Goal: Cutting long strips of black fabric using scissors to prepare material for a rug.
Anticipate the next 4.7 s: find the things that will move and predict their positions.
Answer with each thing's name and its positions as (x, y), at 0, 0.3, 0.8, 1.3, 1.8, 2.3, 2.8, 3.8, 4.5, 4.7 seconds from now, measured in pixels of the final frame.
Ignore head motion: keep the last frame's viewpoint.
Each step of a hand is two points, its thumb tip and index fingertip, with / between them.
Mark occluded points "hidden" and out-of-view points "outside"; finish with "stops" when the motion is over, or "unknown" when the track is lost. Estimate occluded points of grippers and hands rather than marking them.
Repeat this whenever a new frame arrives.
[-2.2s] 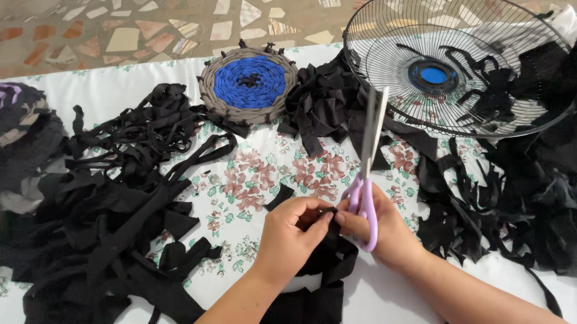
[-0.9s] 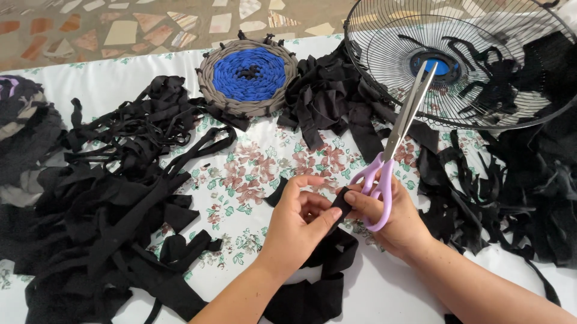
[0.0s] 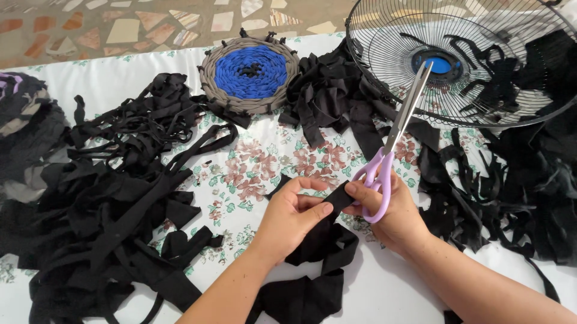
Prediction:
purple-handled scissors: (389, 149) (386, 151) (347, 170) (314, 210) (314, 209) (317, 210) (316, 208) (320, 204) stops
left hand: (331, 208)/(326, 189) (330, 216)/(317, 203) (287, 176)/(288, 158) (269, 167)/(260, 146) (268, 165)/(259, 145) (274, 167)/(260, 139) (279, 169)/(264, 140) (272, 169)/(260, 145) (275, 170)/(258, 147) (277, 175)/(258, 147)
right hand: (352, 186)/(358, 178) (351, 189)/(358, 178) (342, 206)/(341, 202) (323, 244)/(326, 240) (320, 241)/(327, 239) (325, 240)/(330, 243) (323, 240)/(328, 243) (331, 234)/(343, 236) stops

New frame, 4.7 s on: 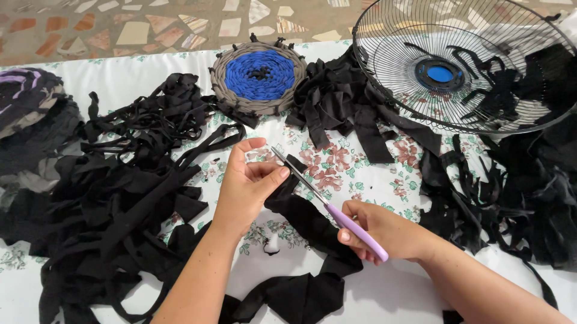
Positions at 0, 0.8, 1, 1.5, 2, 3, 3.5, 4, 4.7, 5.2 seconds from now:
purple-handled scissors: (326, 203) (371, 161) (378, 157) (367, 167) (339, 174) (326, 187) (345, 175) (378, 139) (373, 137) (382, 143)
long wide black fabric strip: (343, 261) (341, 258) (341, 258) (342, 256) (343, 255) (334, 252) (335, 252) (332, 251) (323, 255) (323, 255)
narrow black fabric strip: hidden hidden hidden hidden hidden hidden hidden hidden (319, 130) (335, 178)
left hand: (283, 171)/(265, 144) (331, 207)/(321, 172) (337, 210)/(338, 199) (330, 199)/(330, 201) (300, 174)/(300, 170) (291, 177)/(287, 179) (294, 176)/(293, 174) (228, 163)/(228, 169) (324, 140)/(314, 136) (317, 178)/(336, 165)
right hand: (336, 233)/(349, 233) (344, 206)/(351, 189) (348, 202)/(355, 183) (343, 204)/(361, 186) (340, 207)/(355, 185) (335, 219)/(359, 202) (342, 203)/(365, 190) (368, 171)/(390, 158) (363, 166)/(381, 159) (368, 183)/(366, 154)

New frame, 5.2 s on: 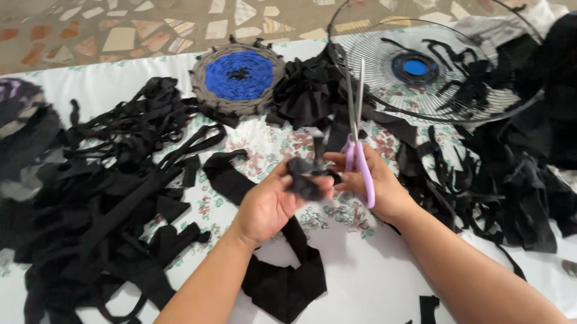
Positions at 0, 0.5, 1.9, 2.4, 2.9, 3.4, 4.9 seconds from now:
purple-handled scissors: (355, 140) (328, 171) (373, 132) (383, 119) (333, 164) (377, 131) (364, 143)
narrow black fabric strip: (311, 176) (307, 200) (326, 175) (339, 165) (314, 197) (329, 183) (323, 200)
left hand: (291, 176)/(311, 162) (269, 161)/(282, 139) (313, 188)/(321, 171) (289, 176)/(282, 151) (323, 187)/(299, 181) (319, 192)/(307, 173) (323, 205)/(324, 208)
right hand: (343, 179)/(342, 150) (320, 219)/(317, 190) (343, 171)/(355, 154) (359, 153)/(383, 140) (319, 201)/(331, 186) (343, 168)/(354, 162) (337, 185)/(345, 169)

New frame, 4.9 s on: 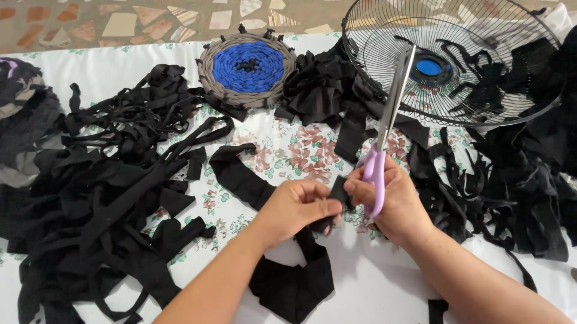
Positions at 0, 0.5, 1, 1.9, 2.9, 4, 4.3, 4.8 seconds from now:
purple-handled scissors: (380, 144) (379, 143) (326, 176) (309, 192) (310, 194) (317, 190) (326, 186) (362, 148)
narrow black fabric strip: (335, 200) (341, 200) (286, 203) (293, 206) (295, 210) (296, 211) (301, 215) (316, 217)
left hand: (337, 205)/(336, 208) (331, 194)/(327, 177) (280, 157)/(279, 142) (274, 149)/(260, 128) (271, 147)/(257, 121) (265, 144)/(249, 133) (278, 153)/(260, 138) (307, 176)/(292, 154)
right hand: (350, 185)/(358, 169) (348, 186)/(357, 172) (328, 208)/(314, 198) (313, 227)/(314, 231) (313, 229)/(321, 239) (325, 225)/(336, 233) (338, 220)/(345, 222) (343, 196)/(344, 191)

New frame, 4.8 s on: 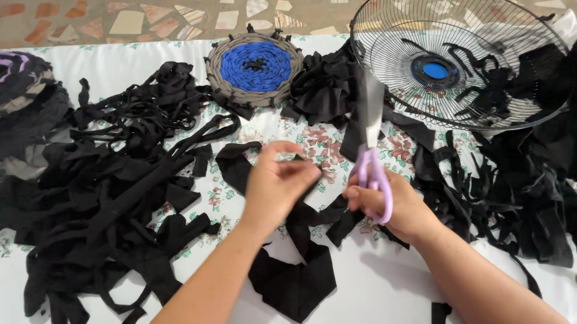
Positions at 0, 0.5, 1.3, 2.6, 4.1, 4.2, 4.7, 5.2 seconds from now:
purple-handled scissors: (371, 147) (402, 138) (341, 173) (335, 180) (369, 146) (400, 135) (400, 145) (399, 152)
narrow black fabric strip: (323, 214) (346, 203) (315, 200) (314, 200) (319, 200) (324, 198) (349, 205) (349, 205)
left hand: (315, 173)/(300, 151) (344, 195)/(343, 191) (296, 151)/(297, 147) (291, 146)/(293, 148) (310, 163)/(316, 153) (324, 175)/(330, 166) (340, 188)/(341, 182) (336, 185)/(337, 180)
right hand: (350, 194)/(350, 189) (360, 188)/(364, 175) (347, 208)/(349, 203) (344, 211)/(350, 212) (349, 191)/(349, 183) (359, 185)/(361, 165) (351, 192)/(357, 184) (352, 192)/(357, 184)

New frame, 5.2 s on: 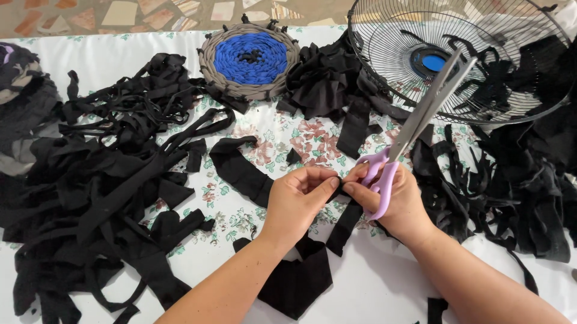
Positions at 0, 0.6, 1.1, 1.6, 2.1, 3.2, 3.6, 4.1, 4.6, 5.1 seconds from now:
purple-handled scissors: (398, 148) (338, 156) (327, 166) (330, 167) (385, 129) (370, 134) (386, 136) (394, 129) (396, 128) (410, 133)
narrow black fabric strip: (347, 202) (312, 200) (310, 200) (311, 200) (313, 199) (338, 188) (325, 177) (331, 179) (336, 193) (332, 198)
left hand: (334, 182)/(335, 177) (287, 149)/(282, 135) (290, 153)/(261, 147) (291, 152)/(260, 149) (279, 147)/(257, 132) (336, 196)/(341, 189) (332, 176)/(334, 176) (330, 175)/(326, 170) (342, 185)/(342, 168) (341, 184)/(346, 170)
right hand: (350, 189)/(355, 181) (339, 198)/(347, 180) (336, 202)/(348, 177) (339, 198)/(356, 182) (365, 167)/(374, 154) (354, 182)/(349, 174) (351, 193)/(352, 170) (357, 180)/(360, 170) (365, 175)/(364, 166) (361, 185)/(362, 166)

